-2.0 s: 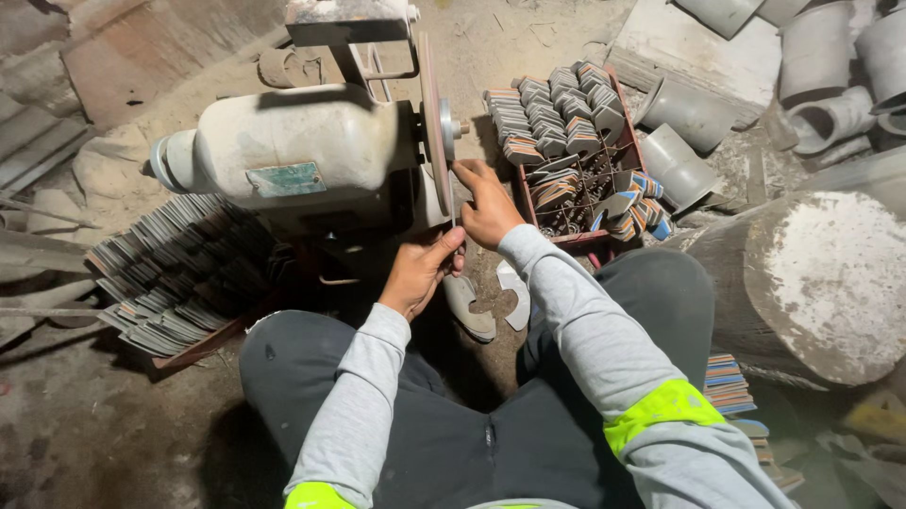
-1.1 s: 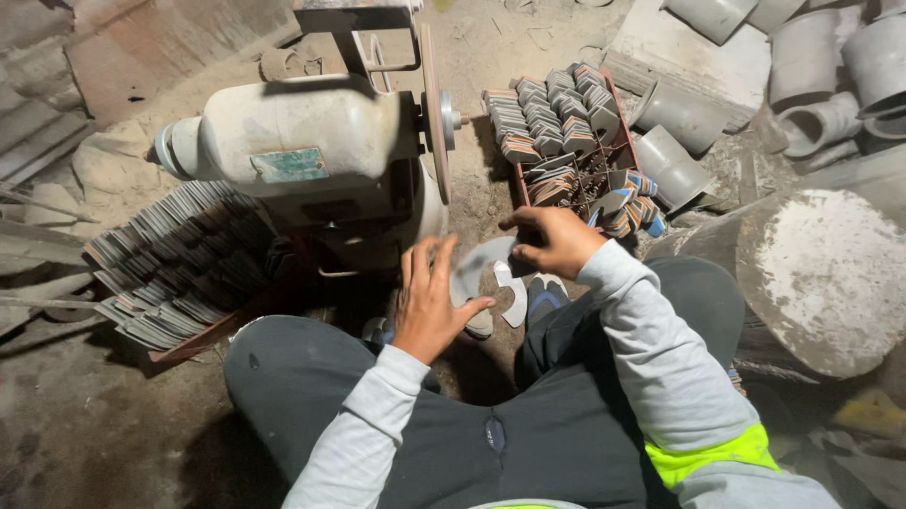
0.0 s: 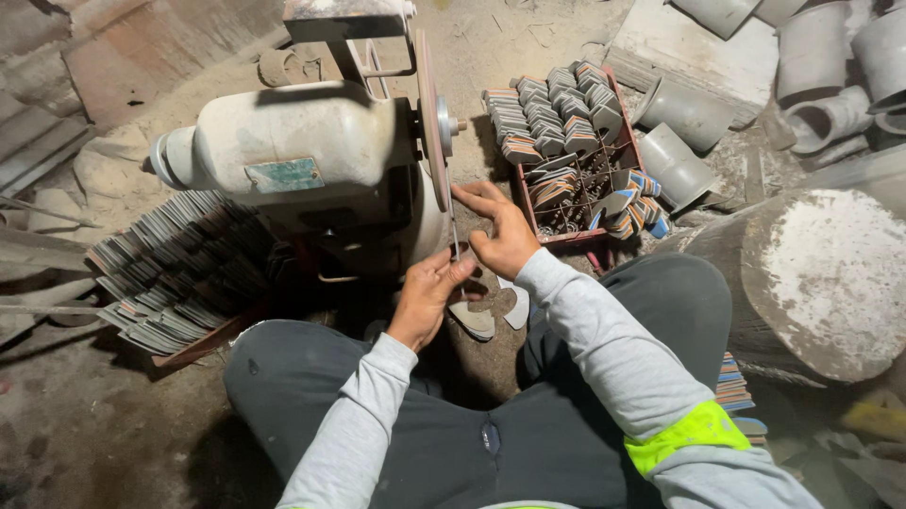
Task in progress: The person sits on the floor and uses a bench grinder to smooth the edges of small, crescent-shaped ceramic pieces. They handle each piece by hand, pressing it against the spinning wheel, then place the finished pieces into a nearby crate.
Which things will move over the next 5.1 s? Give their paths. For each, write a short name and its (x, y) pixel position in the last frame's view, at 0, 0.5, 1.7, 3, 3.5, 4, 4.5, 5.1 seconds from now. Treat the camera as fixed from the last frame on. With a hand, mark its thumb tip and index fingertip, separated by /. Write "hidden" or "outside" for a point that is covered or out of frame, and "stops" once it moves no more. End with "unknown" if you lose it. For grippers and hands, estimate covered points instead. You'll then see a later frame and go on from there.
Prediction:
gray crescent-shaped piece: (454, 233) (451, 238) (449, 237) (447, 261) (496, 274) (470, 322) (446, 256) (458, 240)
left hand: (467, 265)/(476, 250) (470, 285)/(473, 265) (466, 282)/(468, 261) (381, 286)/(346, 242) (402, 295)/(388, 263) (450, 341)/(442, 313) (458, 283)/(469, 268) (459, 305)/(468, 285)
right hand: (482, 236)/(452, 193) (481, 246)/(456, 207) (474, 244)/(453, 207) (471, 280)/(473, 267) (504, 271)/(504, 249) (489, 312)/(488, 305) (462, 233)/(462, 212) (469, 229)/(469, 192)

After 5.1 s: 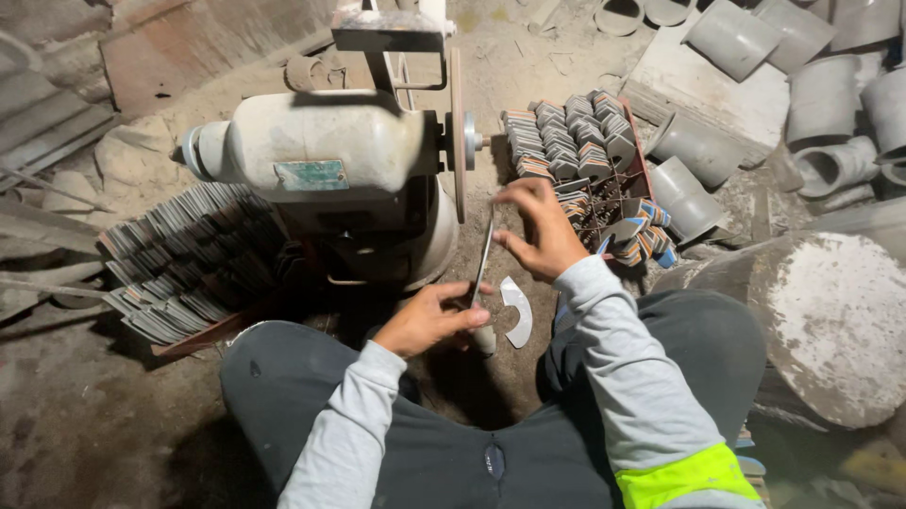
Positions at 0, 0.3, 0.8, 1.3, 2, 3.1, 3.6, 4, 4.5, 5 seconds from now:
gray crescent-shaped piece: (484, 254) (473, 227) (466, 228) (474, 240) (467, 231) (472, 230) (482, 239) (470, 208) (486, 250) (472, 218)
left hand: (482, 317)/(490, 298) (486, 279)/(489, 263) (480, 273)/(485, 259) (481, 305)/(473, 271) (482, 281)/(487, 267) (483, 269)/(488, 259) (495, 294)/(495, 281) (480, 246)/(475, 235) (492, 322)/(471, 283) (480, 258)/(484, 241)
right hand: (495, 244)/(498, 209) (480, 221)/(477, 194) (485, 223)/(470, 185) (500, 256)/(479, 216) (487, 237)/(470, 194) (491, 233)/(476, 193) (506, 253)/(486, 214) (490, 216)/(474, 177) (524, 269)/(494, 235) (492, 225)/(476, 183)

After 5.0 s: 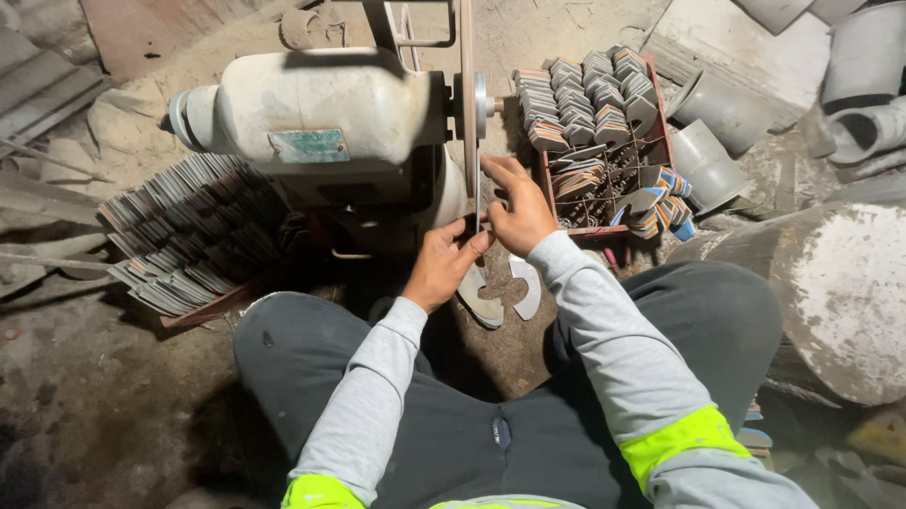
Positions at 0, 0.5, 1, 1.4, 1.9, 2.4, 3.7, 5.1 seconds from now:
gray crescent-shaped piece: (477, 195) (488, 215) (505, 217) (478, 188) (492, 227) (506, 289) (485, 237) (480, 234)
left hand: (486, 239)/(490, 219) (499, 286)/(493, 253) (503, 291)/(491, 251) (486, 228)/(490, 212) (504, 285)/(502, 262) (502, 323)/(478, 249) (498, 284)/(484, 245) (475, 281)/(451, 228)
right hand: (499, 204)/(482, 157) (517, 233)/(495, 192) (524, 238)/(506, 194) (498, 199)/(483, 157) (511, 250)/(497, 204) (543, 286)/(538, 252) (518, 242)/(498, 214) (545, 238)/(515, 219)

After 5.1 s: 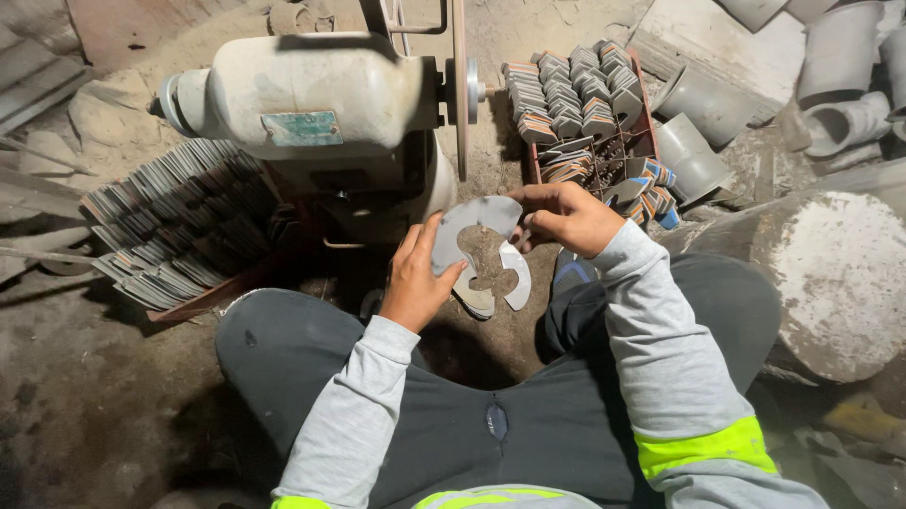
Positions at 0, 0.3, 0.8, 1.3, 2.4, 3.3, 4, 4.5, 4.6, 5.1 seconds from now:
gray crescent-shaped piece: (467, 218) (474, 205) (469, 185) (486, 238) (469, 184) (514, 248) (535, 271) stops
beige and white crescent-shaped piece: (474, 297) (474, 297) (474, 297) (474, 297) (474, 297) (474, 297) (474, 297) (409, 288) (414, 273) (544, 243)
left hand: (463, 265)/(439, 212) (485, 248)/(487, 228) (472, 201)/(483, 202) (468, 282)/(461, 227) (473, 216)/(485, 209) (483, 285)/(463, 254) (510, 293)/(498, 280) (524, 286)/(508, 271) (520, 284)/(509, 275) (517, 277)/(519, 268)
right hand: (531, 221)/(501, 204) (503, 211)/(484, 171) (487, 181)/(471, 140) (515, 225)/(499, 220) (490, 181)/(476, 149) (521, 246)/(522, 227) (455, 298)/(461, 277) (463, 293)/(469, 284) (468, 285)/(474, 279) (559, 211)/(537, 185)

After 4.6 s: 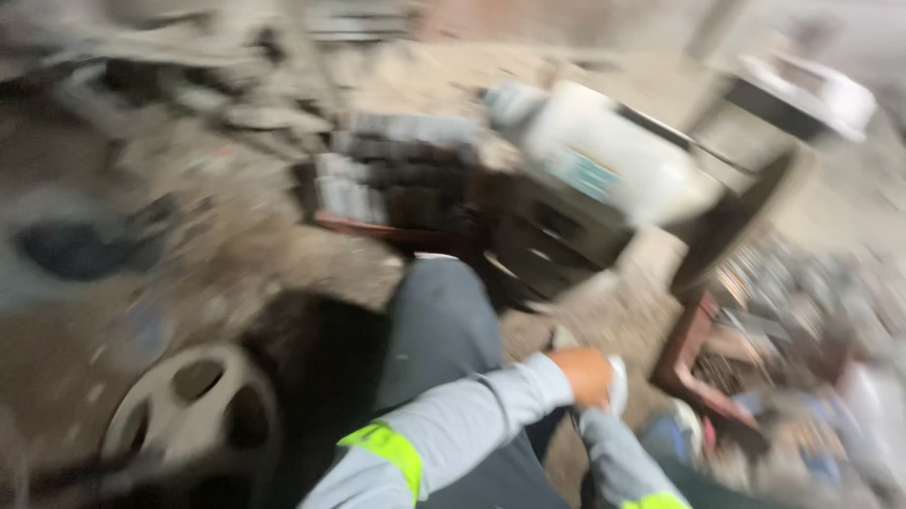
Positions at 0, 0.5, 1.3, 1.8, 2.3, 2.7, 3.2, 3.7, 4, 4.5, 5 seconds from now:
beige and white crescent-shaped piece: (562, 341) (671, 382) (715, 323) (716, 347) (704, 327) (707, 314) (701, 372) (708, 312) (711, 310) (711, 382) (713, 318)
left hand: (607, 410)/(601, 395) (632, 409)/(629, 400) (672, 350)/(670, 350) (656, 393)/(665, 374) (651, 363)/(654, 359) (664, 336)/(665, 340) (613, 398)/(625, 345) (662, 342)/(663, 340) (669, 338)/(668, 340) (619, 411)/(624, 356) (663, 349)/(667, 341)
right hand: (556, 374)/(562, 372) (711, 382)/(705, 345) (698, 316)/(714, 276) (697, 365)/(700, 314) (690, 347)/(703, 298) (687, 313)/(703, 274) (698, 398)/(685, 353) (692, 322)/(704, 275) (690, 318)/(704, 273) (702, 415)/(697, 361) (695, 326)/(714, 272)

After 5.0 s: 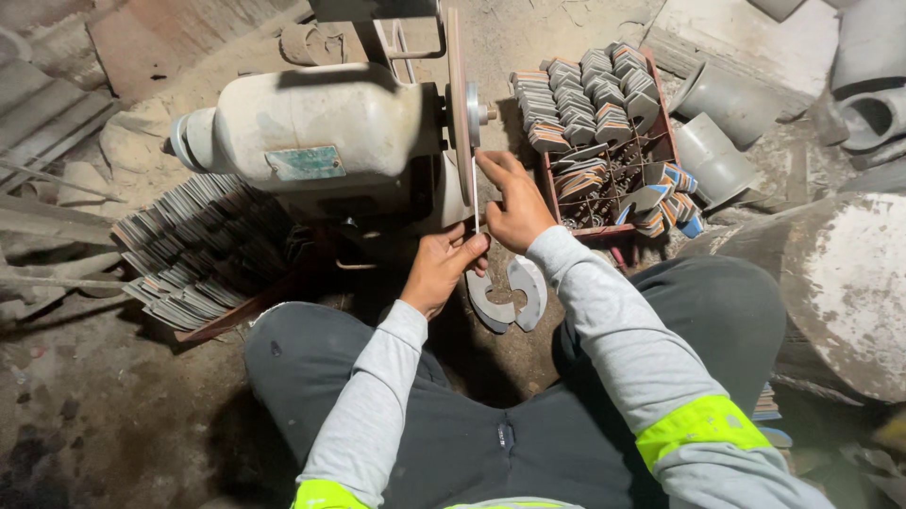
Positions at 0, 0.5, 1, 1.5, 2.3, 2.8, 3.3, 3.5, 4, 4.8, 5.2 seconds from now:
beige and white crescent-shaped piece: (476, 202) (511, 253) (498, 273) (474, 213) (483, 251) (474, 210) (478, 266) (479, 255) (472, 214) (477, 235) (474, 216)
left hand: (484, 241)/(490, 229) (516, 317)/(489, 281) (519, 318)/(501, 237) (478, 232)/(495, 233) (504, 310)/(480, 258) (475, 223)/(491, 227) (498, 319)/(458, 262) (502, 310)/(471, 255) (477, 229)/(493, 227) (487, 281)/(497, 264) (477, 242)/(493, 244)
right hand: (496, 204)/(477, 152) (527, 300)/(520, 239) (528, 243)/(521, 217) (495, 208)/(475, 168) (529, 257)/(507, 228) (493, 204)/(474, 167) (529, 267)/(505, 242) (524, 257)/(504, 229) (491, 207)/(473, 173) (496, 238)/(481, 198) (488, 212)/(473, 170)

